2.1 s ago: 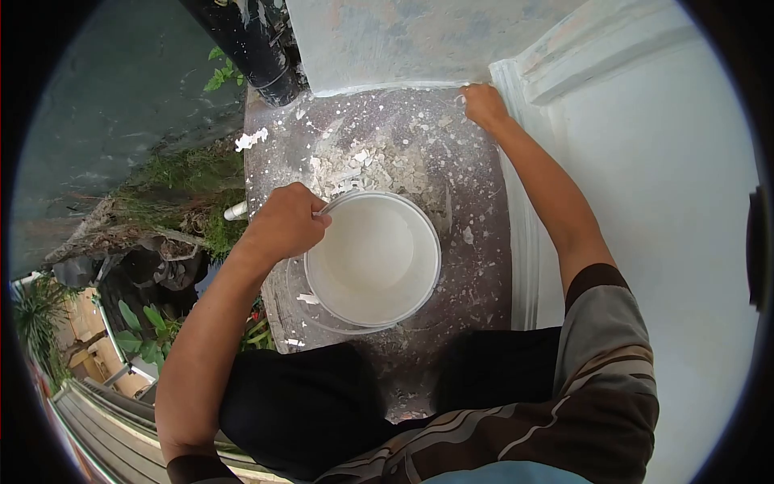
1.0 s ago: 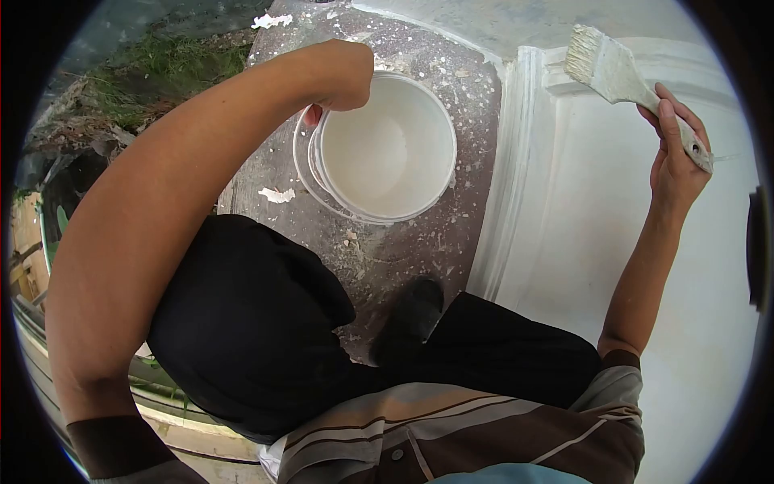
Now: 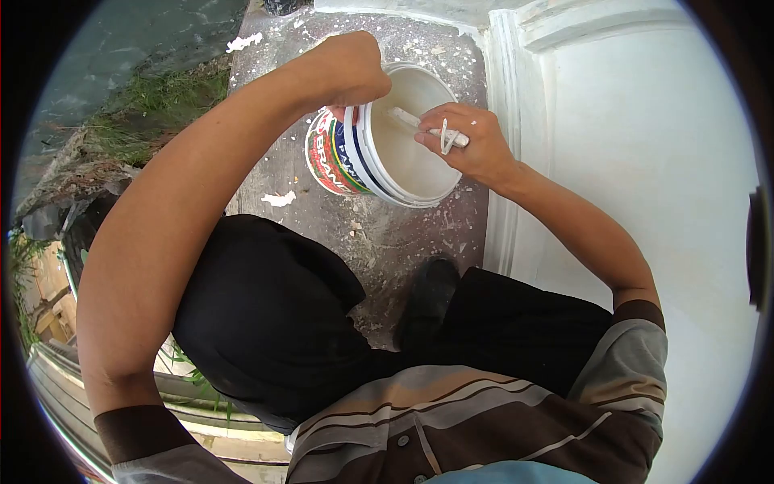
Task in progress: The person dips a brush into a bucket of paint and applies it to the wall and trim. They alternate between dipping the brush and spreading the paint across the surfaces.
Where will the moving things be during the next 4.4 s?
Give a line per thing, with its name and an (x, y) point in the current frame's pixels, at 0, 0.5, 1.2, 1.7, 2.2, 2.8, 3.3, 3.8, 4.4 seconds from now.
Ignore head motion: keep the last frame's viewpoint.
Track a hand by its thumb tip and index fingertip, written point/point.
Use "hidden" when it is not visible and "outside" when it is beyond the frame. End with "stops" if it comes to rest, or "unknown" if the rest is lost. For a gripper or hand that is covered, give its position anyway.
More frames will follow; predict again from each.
white plastic paint bucket: (385, 143) (381, 134) (381, 136) (373, 133) (351, 141) (346, 135) (347, 135) (350, 132) (354, 131)
white paintbrush: (417, 125) (451, 110) (464, 117) (495, 153) (478, 63) (467, 32) (473, 29) stops
left hand: (377, 82)/(359, 97) (352, 82)/(342, 98) (366, 83)/(360, 96) (340, 82)/(339, 95) (290, 106)/(292, 107) (288, 107)/(288, 108) (292, 105)/(292, 102) (293, 102)/(293, 100) (296, 100)/(295, 99)
right hand: (423, 138)/(426, 128) (467, 106)/(469, 100) (503, 147)/(495, 141) (532, 183)/(520, 174) (509, 94)/(488, 79) (464, 53)/(461, 51) (471, 46)/(464, 45) (471, 31)/(464, 22) (471, 45)/(470, 44)

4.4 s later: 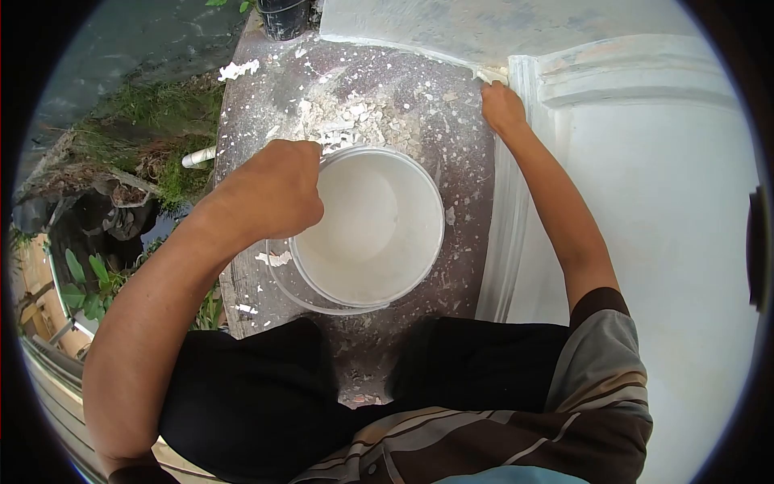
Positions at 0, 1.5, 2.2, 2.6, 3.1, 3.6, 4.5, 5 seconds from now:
white paintbrush: (491, 77) (492, 78) (495, 93) (488, 84) (498, 84) (496, 87) (490, 78) (500, 75)
left hand: (300, 183)/(299, 177) (314, 172)/(308, 167) (312, 175)/(309, 171) (311, 177)/(308, 174) (312, 175)/(311, 174) (311, 181)/(311, 175) (311, 182)/(310, 180) (315, 178)/(314, 174)
right hand: (487, 95)/(486, 93) (497, 91)/(500, 92) (496, 116)/(506, 109) (480, 108)/(497, 94) (481, 106)/(505, 93) (475, 110)/(505, 100) (476, 91)/(479, 95) (489, 85)/(486, 86)

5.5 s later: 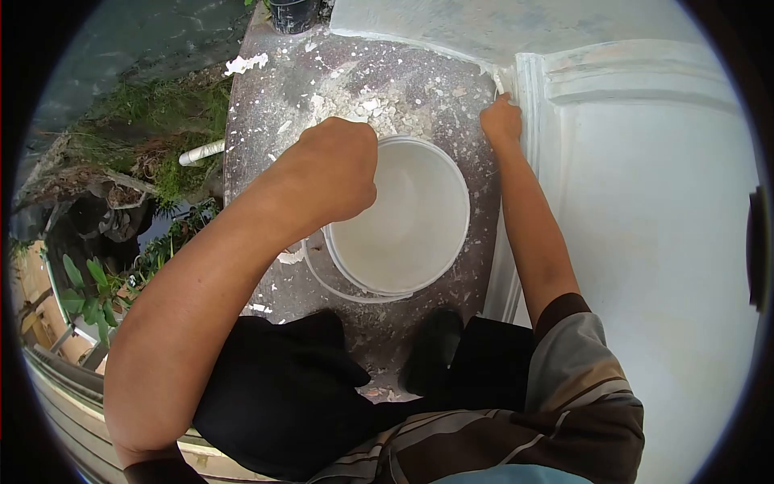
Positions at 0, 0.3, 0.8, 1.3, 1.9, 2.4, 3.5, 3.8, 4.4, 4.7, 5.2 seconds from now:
white plastic paint bucket: (397, 215) (396, 216) (398, 215) (395, 213) (391, 216) (388, 219) (370, 232) (376, 231) (388, 219) (390, 218) (397, 211)
left hand: (345, 172)/(341, 169) (344, 173)/(341, 170) (346, 171)/(342, 168) (346, 170)/(342, 167) (348, 171)/(344, 167) (350, 171)/(348, 165) (351, 167)/(350, 160) (359, 170)/(356, 161) (351, 166)/(352, 157) (346, 164)/(349, 155) (350, 168)/(344, 170)
right hand: (493, 109)/(509, 98) (488, 110)/(505, 97) (490, 97)/(505, 89) (488, 104)/(505, 95) (482, 89)/(484, 87) (481, 79)/(483, 76) (481, 100)/(483, 97) (478, 97)/(479, 93) (483, 102)/(481, 103) (493, 102)/(491, 103) (488, 101)/(495, 101)

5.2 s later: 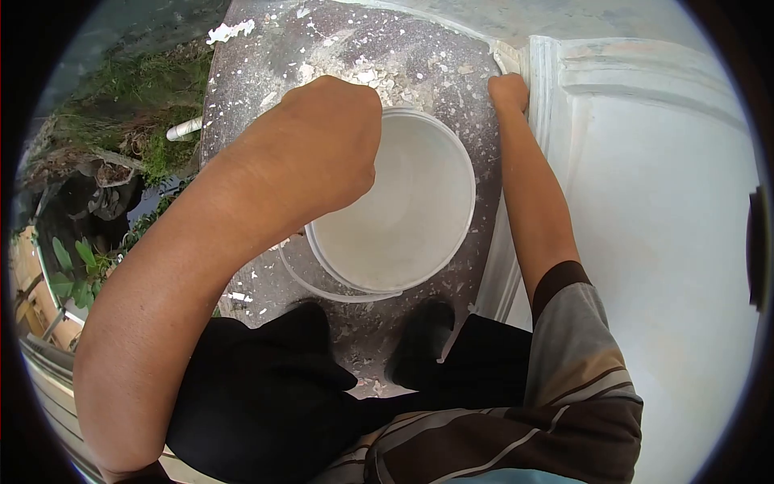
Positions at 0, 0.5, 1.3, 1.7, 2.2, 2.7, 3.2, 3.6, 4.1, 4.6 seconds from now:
white paintbrush: (507, 65) (507, 61) (436, 37) (373, 5) (484, 65) (505, 67) (512, 109) (518, 78) (508, 85) (515, 89)
left hand: (337, 147)/(329, 150) (341, 140)/(334, 144) (342, 140)/(331, 142) (339, 137)/(331, 139) (340, 141)/(329, 142) (339, 139)/(331, 139) (340, 138)/(335, 141) (339, 134)/(335, 128) (342, 145)/(346, 134) (340, 147)/(340, 141)
right hand: (496, 81)/(503, 82) (498, 77)/(503, 76) (437, 69)/(442, 55) (404, 34)/(400, 29) (492, 94)/(498, 83) (490, 79)/(489, 79) (494, 114)/(491, 112) (504, 91)/(500, 90) (492, 104)/(495, 94) (498, 99)/(501, 92)

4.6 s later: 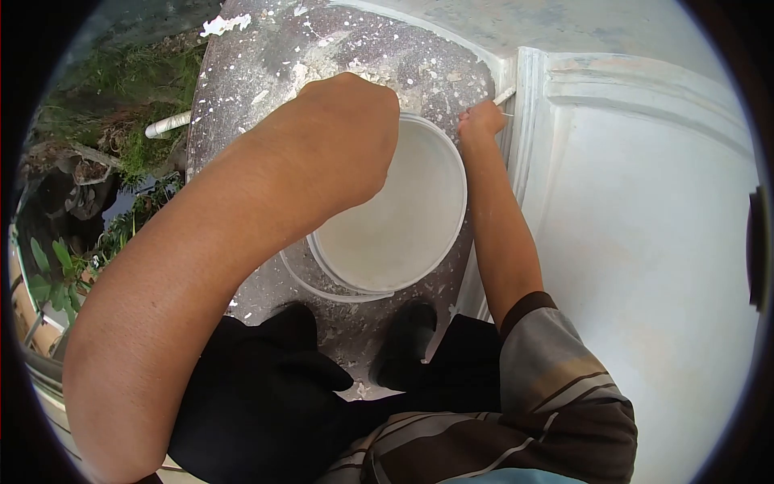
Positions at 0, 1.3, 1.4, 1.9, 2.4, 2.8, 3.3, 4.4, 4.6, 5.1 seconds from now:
white plastic paint bucket: (389, 208) (401, 208) (401, 207) (402, 208) (404, 208) (402, 212) stops
white paintbrush: (502, 98) (490, 89) (501, 86) (507, 100) (503, 79) (487, 197) (542, 62) (560, 79) (550, 138) (694, 155)
left hand: (347, 151)/(346, 144) (345, 142)/(333, 140) (346, 141)/(335, 139) (349, 142)/(336, 143) (351, 138)/(338, 136) (357, 140)/(344, 132) (350, 145)/(335, 140) (343, 138)/(325, 144) stops
right hand: (484, 107)/(488, 101) (482, 123)/(510, 98) (478, 116)/(510, 99) (480, 131)/(515, 122) (481, 107)/(513, 93) (452, 218)/(494, 205) (544, 86)/(542, 82) (555, 117)/(554, 117) (557, 160)/(553, 160) (684, 193)/(685, 178)

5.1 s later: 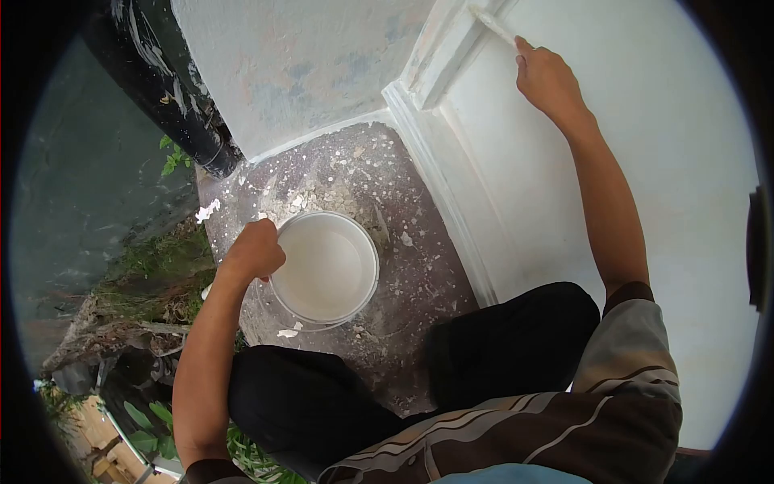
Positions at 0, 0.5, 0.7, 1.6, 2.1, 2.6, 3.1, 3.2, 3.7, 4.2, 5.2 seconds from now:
white plastic paint bucket: (324, 267) (324, 266) (325, 268) (323, 268) (323, 269) (321, 269) (323, 266) (320, 267) (323, 267) (320, 269) (357, 262)
white paintbrush: (498, 29) (446, 121) (450, 135) (546, 290) (459, 165) (426, 126) (425, 139) (393, 104) (413, 109) (422, 53) (379, 250)
left hand: (269, 251)/(267, 255) (271, 248)/(268, 248) (271, 246)/(269, 250) (274, 245)/(270, 242) (271, 248)/(267, 244) (267, 248)/(266, 249) (268, 253)/(267, 255) (267, 254)/(265, 258) (269, 253)/(267, 258) (273, 261)/(275, 255) (325, 248)/(318, 232)
right hand: (525, 65)/(521, 53) (473, 140)/(466, 134) (477, 154)/(469, 150) (560, 297)/(544, 291) (488, 188)/(472, 175) (456, 148)/(449, 145) (457, 155)/(456, 155) (420, 119)/(419, 119) (448, 138)/(441, 129) (463, 88)/(461, 90) (403, 242)/(394, 237)

